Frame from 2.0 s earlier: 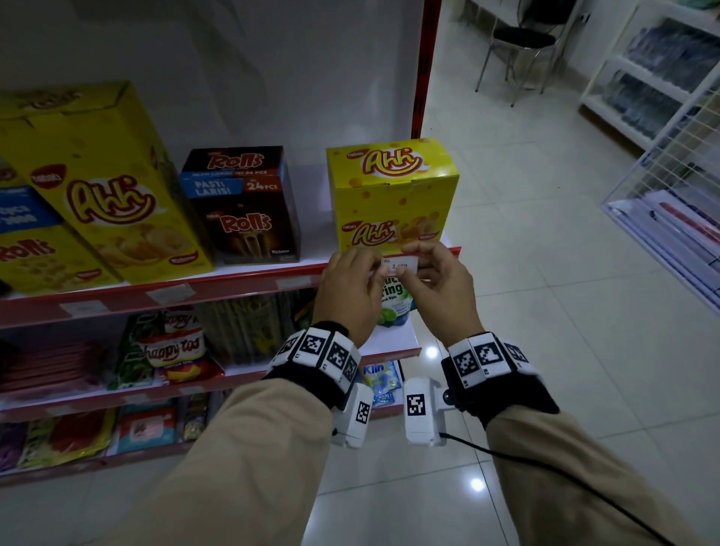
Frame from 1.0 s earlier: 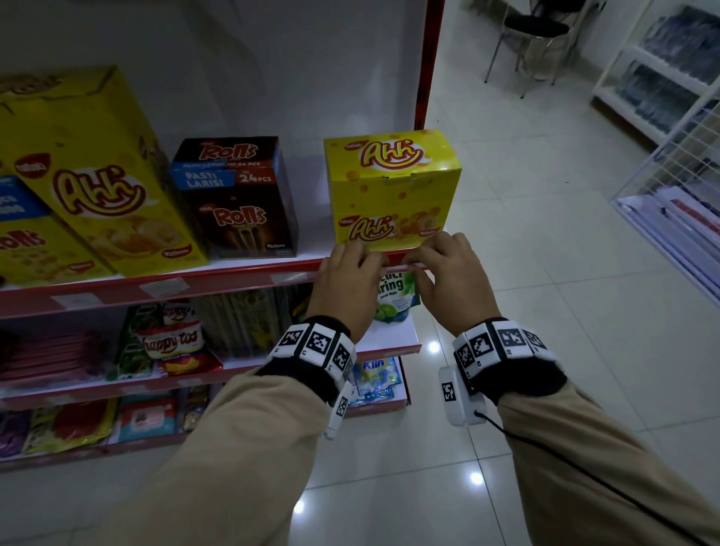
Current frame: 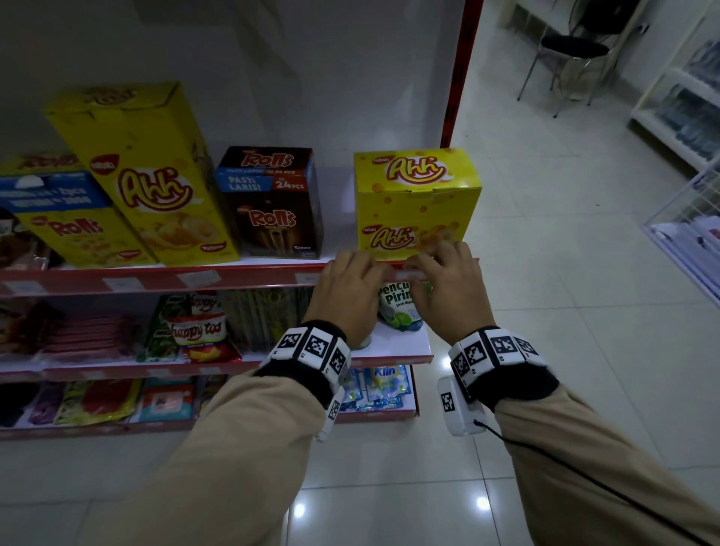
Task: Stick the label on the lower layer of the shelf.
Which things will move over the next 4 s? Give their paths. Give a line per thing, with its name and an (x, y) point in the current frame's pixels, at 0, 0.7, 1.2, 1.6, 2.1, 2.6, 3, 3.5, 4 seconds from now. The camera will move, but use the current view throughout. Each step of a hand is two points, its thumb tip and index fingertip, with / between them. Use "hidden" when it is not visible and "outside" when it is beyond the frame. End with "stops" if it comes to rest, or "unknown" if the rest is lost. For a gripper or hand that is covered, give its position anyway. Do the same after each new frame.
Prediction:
small white price label: (307, 277) (307, 277) (307, 277) (307, 277) (313, 263) (293, 270) (293, 260) (280, 272) (281, 282)
left hand: (369, 294)/(379, 273) (272, 309)/(282, 277) (280, 305)/(286, 277) (278, 302)/(281, 281) (276, 284)/(276, 271) (271, 274)/(271, 275) (265, 273)/(262, 275) (259, 280)/(264, 269) (260, 285)/(260, 279)
right hand: (417, 279)/(414, 269) (333, 289)/(341, 274) (320, 287)/(316, 276) (313, 285)/(315, 277) (311, 270)/(306, 259) (293, 270)/(290, 261) (309, 260)/(301, 257) (298, 272)/(291, 266) (301, 279)/(301, 274)

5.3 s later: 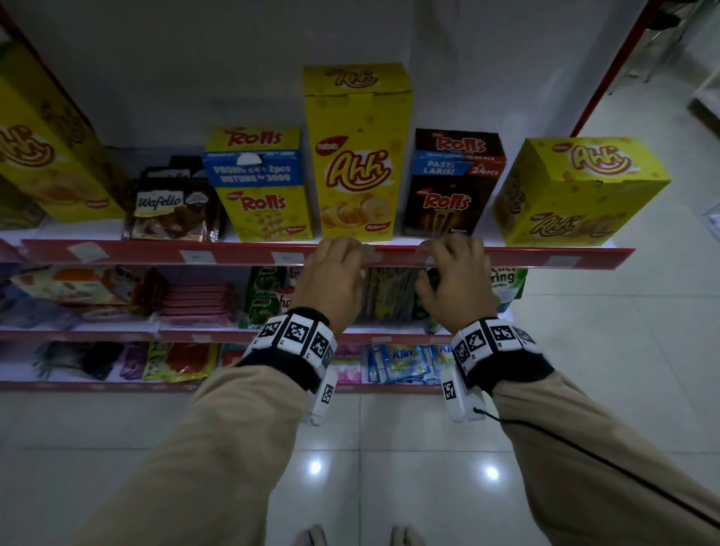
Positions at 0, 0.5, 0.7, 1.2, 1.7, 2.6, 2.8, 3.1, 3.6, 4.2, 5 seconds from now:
small white price label: (372, 257) (372, 257) (372, 257) (372, 257) (365, 240) (350, 255) (342, 263) (349, 257) (351, 247) (358, 259) (357, 260)
left hand: (353, 272)/(365, 248) (324, 286)/(342, 251) (324, 282)/(343, 248) (337, 291)/(343, 255) (338, 260)/(339, 241) (340, 256)/(334, 258) (343, 259)/(329, 262) (335, 259)/(326, 260) (338, 253)/(341, 237) (339, 260)/(337, 257) (335, 258)/(336, 255)
right hand: (422, 276)/(422, 253) (391, 266)/(394, 253) (377, 271)/(375, 258) (371, 270)/(370, 252) (376, 245)/(375, 240) (348, 257)/(351, 254) (353, 256)/(354, 257) (368, 250)/(362, 248) (375, 244)/(371, 242) (379, 263)/(379, 256) (382, 264)/(382, 255)

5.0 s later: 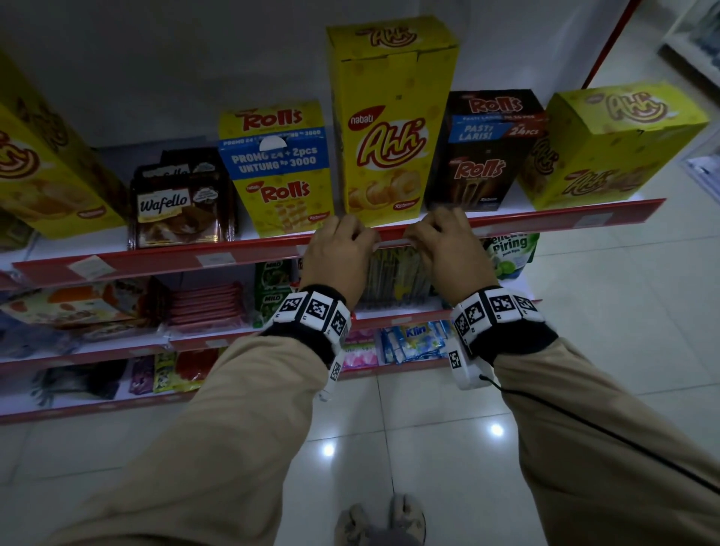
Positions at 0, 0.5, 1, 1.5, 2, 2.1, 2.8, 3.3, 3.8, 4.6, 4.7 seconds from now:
small white price label: (391, 242) (386, 240) (397, 239) (407, 239) stops
small white price label: (304, 249) (304, 249) (304, 249) (304, 249) (304, 249) (304, 249) (300, 229) (294, 239) (290, 235) (299, 243) (302, 244)
left hand: (366, 243)/(365, 240) (347, 254)/(364, 237) (301, 277)/(310, 241) (288, 277)/(294, 244) (283, 278)/(296, 247) (284, 278)/(296, 249) (281, 258)/(288, 238) (283, 246)/(279, 249) (281, 241)/(277, 245) (289, 252)/(291, 240) (288, 253)/(290, 245)
right hand: (416, 244)/(413, 234) (414, 247)/(407, 233) (375, 258)/(374, 238) (338, 260)/(334, 242) (334, 261)/(330, 246) (333, 261)/(329, 245) (321, 234)/(317, 224) (300, 244)/(302, 225) (304, 234)/(309, 231) (319, 242)/(315, 235) (321, 247)/(316, 236)

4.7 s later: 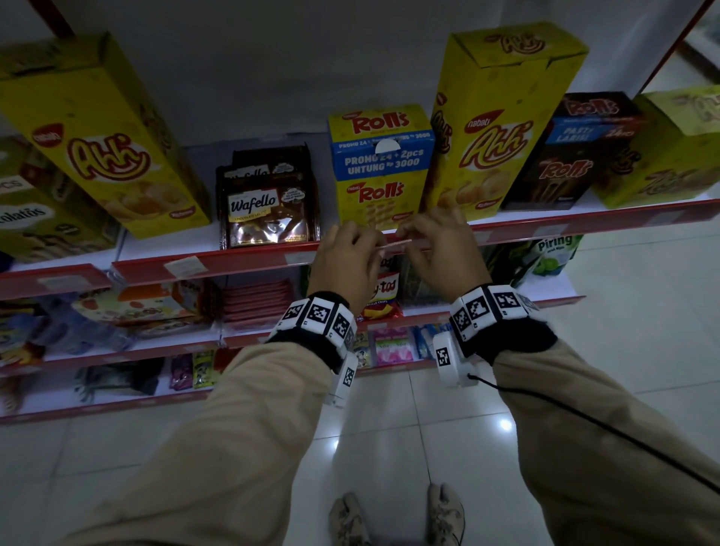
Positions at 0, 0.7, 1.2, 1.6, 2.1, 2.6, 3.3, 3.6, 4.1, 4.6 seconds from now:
small white price label: (299, 258) (299, 258) (299, 258) (299, 258) (299, 258) (299, 258) (299, 258) (299, 258) (293, 243) (280, 255)
left hand: (378, 251)/(378, 243) (371, 258)/(370, 248) (370, 261)/(370, 246) (354, 263)/(361, 252) (277, 294)/(280, 253) (267, 289)/(278, 253) (269, 295)/(276, 261) (267, 292)/(276, 259) (267, 255)/(269, 241) (265, 253)/(264, 250)
right hand: (409, 246)/(403, 235) (411, 251)/(406, 242) (416, 257)/(404, 238) (402, 265)/(389, 240) (333, 275)/(334, 248) (316, 273)/(313, 254) (310, 274)/(311, 257) (308, 270)/(311, 255) (289, 254)/(293, 231) (283, 244)/(274, 237)

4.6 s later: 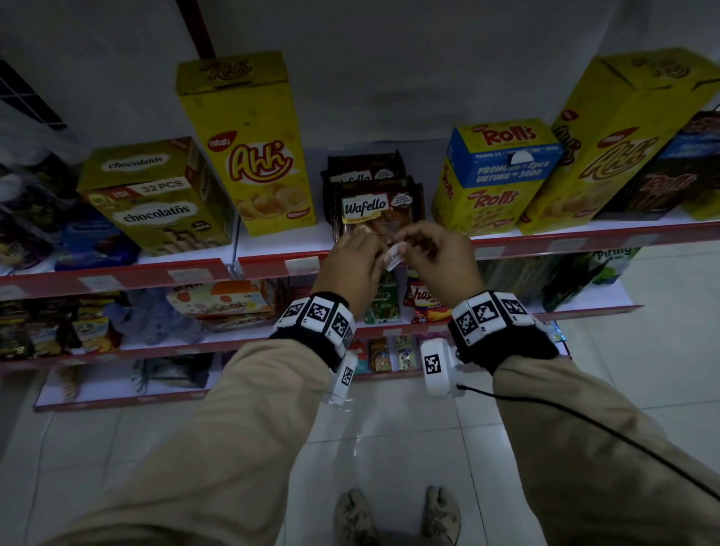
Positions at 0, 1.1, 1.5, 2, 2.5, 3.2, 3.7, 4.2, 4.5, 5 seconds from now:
small white price label: (302, 266) (302, 266) (302, 266) (302, 266) (302, 266) (302, 266) (302, 266) (299, 265) (297, 240) (284, 252)
left hand: (385, 253)/(379, 251) (357, 273)/(361, 260) (356, 273)/(360, 261) (346, 281)/(357, 258) (310, 292)/(319, 256) (277, 299)/(284, 260) (280, 298)/(287, 265) (277, 286)/(277, 249) (272, 259)/(274, 242) (274, 261)/(268, 260)
right hand: (404, 245)/(397, 238) (404, 265)/(398, 252) (408, 268)/(402, 256) (401, 275)/(400, 251) (367, 279)/(365, 253) (323, 287)/(313, 265) (317, 285)/(313, 267) (311, 263)/(306, 261) (303, 251)/(308, 247) (288, 253)/(291, 246)

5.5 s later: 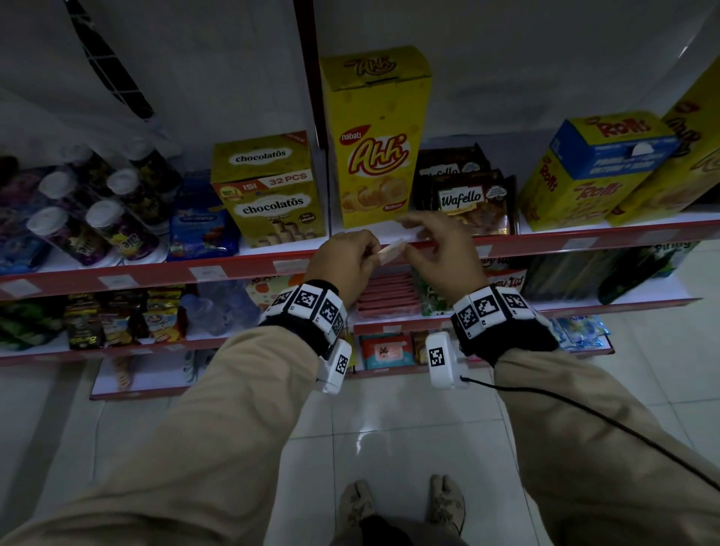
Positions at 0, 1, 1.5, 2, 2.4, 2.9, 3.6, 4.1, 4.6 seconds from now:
left hand: (377, 255)/(376, 253) (367, 260)/(366, 257) (366, 259)/(363, 255) (369, 255)/(366, 251) (350, 262)/(355, 256) (331, 276)/(331, 262) (269, 298)/(272, 262) (264, 297)/(269, 259) (265, 297)/(265, 264)
right hand: (406, 247)/(398, 229) (407, 257)/(404, 251) (408, 256)/(405, 253) (417, 261)/(405, 252) (424, 264)/(410, 253) (407, 266)/(388, 252) (311, 279)/(322, 250) (293, 287)/(294, 266) (293, 284)/(299, 267)

